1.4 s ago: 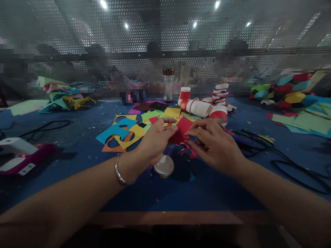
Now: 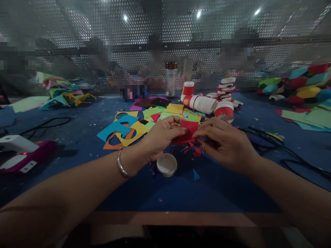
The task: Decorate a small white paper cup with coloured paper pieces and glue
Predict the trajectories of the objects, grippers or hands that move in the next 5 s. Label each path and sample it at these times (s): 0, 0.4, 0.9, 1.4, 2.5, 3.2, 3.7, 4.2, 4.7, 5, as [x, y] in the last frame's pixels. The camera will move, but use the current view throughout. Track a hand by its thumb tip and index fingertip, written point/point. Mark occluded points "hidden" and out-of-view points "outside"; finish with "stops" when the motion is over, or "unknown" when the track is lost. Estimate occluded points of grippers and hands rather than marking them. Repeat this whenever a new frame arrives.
red paper piece: [187, 132] [186, 132] [184, 129] [189, 125] [192, 123] [190, 126] stops
left hand: [193, 131]/[185, 123] [188, 131]/[187, 124] [186, 129]/[185, 124] [186, 126]/[191, 127] [199, 124]/[190, 123] [200, 131]/[191, 125] [195, 132]/[190, 127] [198, 134]/[196, 139] [196, 138]/[193, 140] [200, 140]/[196, 137]
right hand: [198, 139]/[194, 140] [198, 138]/[193, 140] [198, 136]/[191, 138] [199, 130]/[199, 133] [193, 129]/[201, 135] [193, 129]/[200, 134] [194, 128]/[198, 133] [191, 130]/[199, 134] stops

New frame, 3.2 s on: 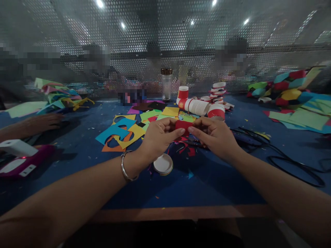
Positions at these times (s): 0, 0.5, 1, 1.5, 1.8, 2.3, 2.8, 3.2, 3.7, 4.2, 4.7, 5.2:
red paper piece: [184, 127] [183, 130] [183, 131] [184, 129] [184, 129] [186, 123] [187, 134] [183, 125] [170, 117] [168, 120] [170, 123] [173, 128]
dark-handled scissors: [194, 144] [194, 144] [194, 144] [194, 144] [194, 144] [194, 144] [194, 144] [194, 144] [195, 142] [193, 136] stops
left hand: [192, 131]/[185, 126] [188, 132]/[183, 128] [191, 134]/[189, 139] [189, 138]/[187, 139] [192, 139]/[190, 137] [186, 123]/[187, 129] [186, 133]/[182, 139] [181, 132]/[174, 129] [171, 122]/[166, 119] [165, 122]/[165, 119] [170, 126]/[168, 124] [173, 130]/[175, 128]
right hand: [187, 129]/[193, 134] [187, 129]/[191, 133] [185, 130]/[192, 134] [185, 130]/[193, 134] [186, 130]/[194, 134] [188, 127]/[196, 133] [185, 131]/[195, 137] [190, 131]/[194, 136] [197, 145]/[199, 146] [192, 132]/[196, 138] stops

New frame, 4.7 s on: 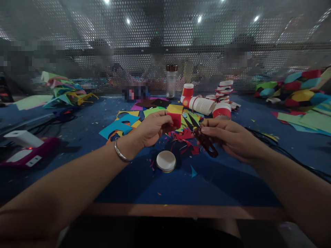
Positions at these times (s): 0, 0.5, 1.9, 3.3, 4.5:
red paper piece: [174, 121] [178, 125] [186, 129] stops
dark-handled scissors: [199, 134] [201, 135] [200, 131] [201, 134] [203, 124]
left hand: [174, 124]/[172, 121] [177, 127]/[179, 126] [183, 134]/[173, 121] [181, 135]/[172, 124] [182, 133]/[175, 123]
right hand: [196, 130]/[201, 137] [195, 131]/[201, 137] [195, 126]/[200, 137] [194, 127]/[199, 139] [198, 120]/[205, 130]

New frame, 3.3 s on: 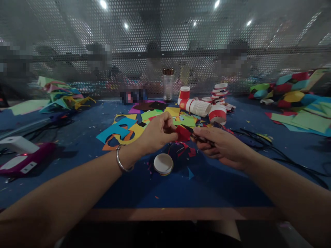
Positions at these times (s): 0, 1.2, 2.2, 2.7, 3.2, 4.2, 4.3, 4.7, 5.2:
red paper piece: [183, 134] [182, 132] [178, 127] [186, 133] [181, 130] [188, 134] [190, 132] [189, 137] [190, 133]
dark-handled scissors: [197, 136] [198, 126] [195, 144] stops
left hand: [177, 137]/[169, 126] [178, 136]/[171, 125] [179, 131]/[177, 126] [188, 139]/[184, 133] [181, 131]/[179, 128] [187, 133]/[193, 134] [190, 137]/[194, 134] stops
right hand: [189, 129]/[195, 141] [193, 122]/[200, 132] [194, 133]/[193, 125] [192, 134]/[190, 124] [192, 137]/[186, 133] [193, 136]/[193, 137] [193, 135]/[193, 137] [192, 134]/[193, 137] [190, 135]/[193, 131]

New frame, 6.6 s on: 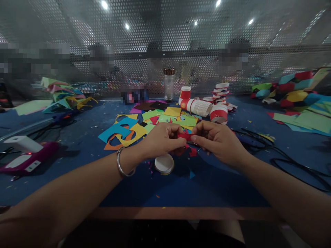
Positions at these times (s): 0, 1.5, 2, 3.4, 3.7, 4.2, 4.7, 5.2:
red paper piece: [185, 138] [188, 138] [189, 139] [187, 142] [176, 125] [173, 121] [179, 121] [174, 116]
dark-handled scissors: [197, 145] hidden hidden hidden [196, 144] [199, 138] [196, 133] [200, 129]
left hand: [186, 143]/[182, 144] [187, 140]/[179, 138] [189, 142]/[181, 142] [178, 146]/[183, 145] [179, 130]/[173, 127] [175, 124]/[172, 123] [180, 123]/[176, 123] [175, 118]/[174, 120]
right hand: [190, 138]/[193, 138] [188, 140]/[193, 139] [189, 144]/[193, 146] [195, 146]/[192, 147] [201, 145]/[199, 145] [200, 143]/[203, 145] [197, 133]/[199, 135] [199, 123]/[206, 133]

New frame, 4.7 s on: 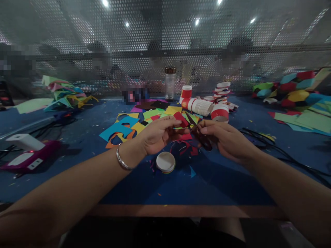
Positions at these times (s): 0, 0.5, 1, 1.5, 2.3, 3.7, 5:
red paper piece: [181, 121] [176, 116] [179, 118] [184, 122] [185, 124] [187, 127] [182, 130]
dark-handled scissors: [198, 132] [202, 129] [202, 128] [201, 128] [199, 128] [199, 130] [195, 142]
left hand: [182, 123]/[178, 123] [177, 117]/[176, 119] [180, 120]/[178, 121] [188, 125]/[183, 124] [190, 128]/[184, 125] [193, 132]/[186, 130] [186, 134]/[180, 132]
right hand: [199, 132]/[201, 135] [200, 122]/[208, 132] [200, 123]/[205, 132] [198, 122]/[199, 136] [197, 125]/[200, 140] [195, 126]/[200, 140] [195, 138]/[196, 133]

